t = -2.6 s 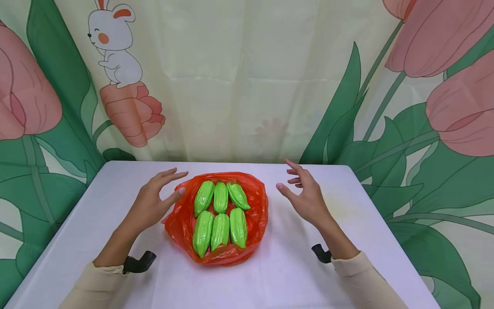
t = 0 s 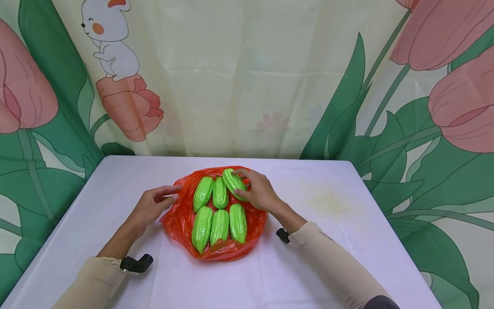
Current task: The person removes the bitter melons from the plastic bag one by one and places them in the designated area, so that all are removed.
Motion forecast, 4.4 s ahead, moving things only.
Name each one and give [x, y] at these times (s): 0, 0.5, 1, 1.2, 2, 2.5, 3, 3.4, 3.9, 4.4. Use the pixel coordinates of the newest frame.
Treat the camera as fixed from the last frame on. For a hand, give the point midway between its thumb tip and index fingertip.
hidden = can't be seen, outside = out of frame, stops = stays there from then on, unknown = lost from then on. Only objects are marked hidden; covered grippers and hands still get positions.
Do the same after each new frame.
green bitter melon: [234, 184] [241, 174] [258, 167] [266, 165] [277, 180] [277, 184] stops
right hand: [235, 183] [241, 173] [259, 164] [267, 163] [279, 176] [278, 181] stops

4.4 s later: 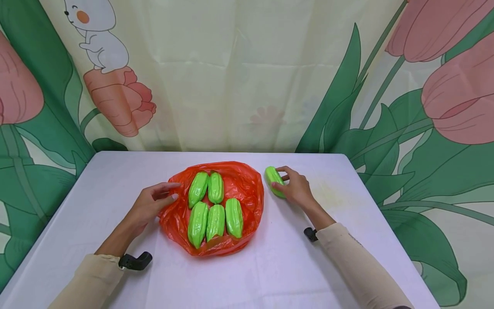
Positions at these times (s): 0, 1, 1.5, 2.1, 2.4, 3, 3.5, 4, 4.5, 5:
green bitter melon: [216, 187] [216, 187] [216, 187] [216, 187] [215, 187] [217, 187] [219, 186] [226, 181] [242, 174] [258, 170]
right hand: [277, 177] [265, 161] [236, 162] [216, 177] [212, 181] [216, 183] [217, 183] [226, 178] [242, 172] [259, 166]

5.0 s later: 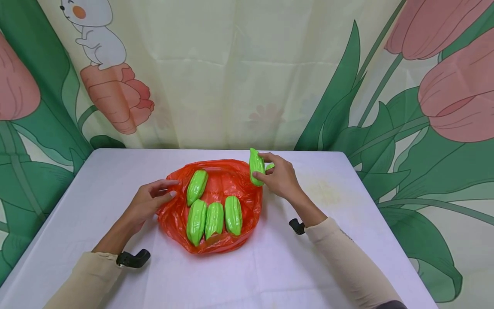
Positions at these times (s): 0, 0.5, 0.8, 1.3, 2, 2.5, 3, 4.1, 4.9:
green bitter melon: [256, 167] [274, 168] [283, 169] [291, 174] stops
right hand: [258, 164] [276, 164] [285, 165] [294, 170] [294, 173] [295, 173] [297, 166] [254, 173] [231, 190]

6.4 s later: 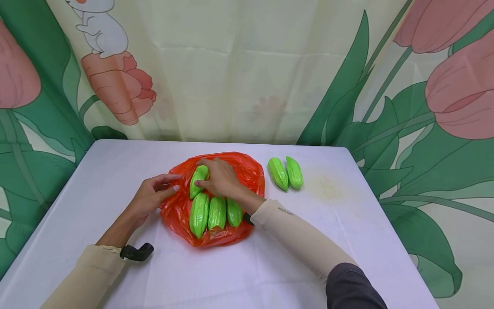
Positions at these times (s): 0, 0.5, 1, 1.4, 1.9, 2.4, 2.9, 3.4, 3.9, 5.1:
green bitter melon: [198, 180] [199, 182] [200, 181] [205, 180] [209, 177] [213, 175] [225, 167] [251, 158] [283, 156] [307, 172]
right hand: [197, 174] [198, 178] [199, 176] [202, 176] [206, 172] [212, 172] [228, 163] [257, 154] [290, 152] [315, 169]

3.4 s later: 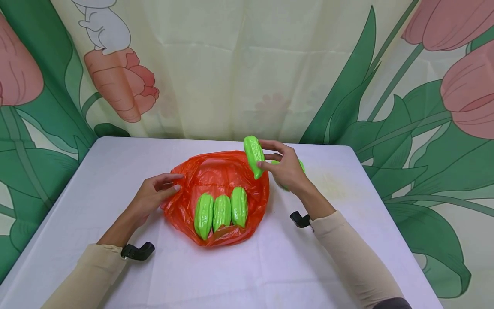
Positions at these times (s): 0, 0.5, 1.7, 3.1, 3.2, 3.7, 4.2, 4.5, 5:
green bitter melon: [254, 156] [287, 154] [311, 171] stops
right hand: [260, 153] [294, 151] [319, 168] [311, 159] [303, 162] [263, 182] [244, 195] [240, 199] [238, 203]

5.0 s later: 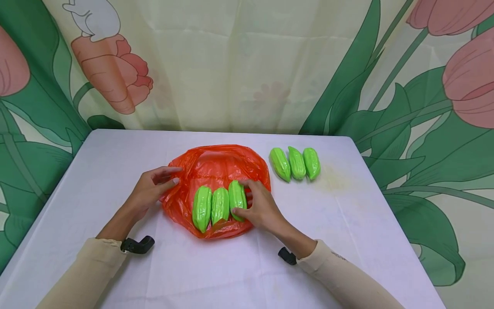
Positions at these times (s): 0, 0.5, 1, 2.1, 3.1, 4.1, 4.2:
green bitter melon: [238, 200] [239, 197] [247, 187] [285, 176] [287, 190] [285, 195] [284, 195]
right hand: [237, 198] [239, 193] [249, 182] [290, 171] [291, 185] stops

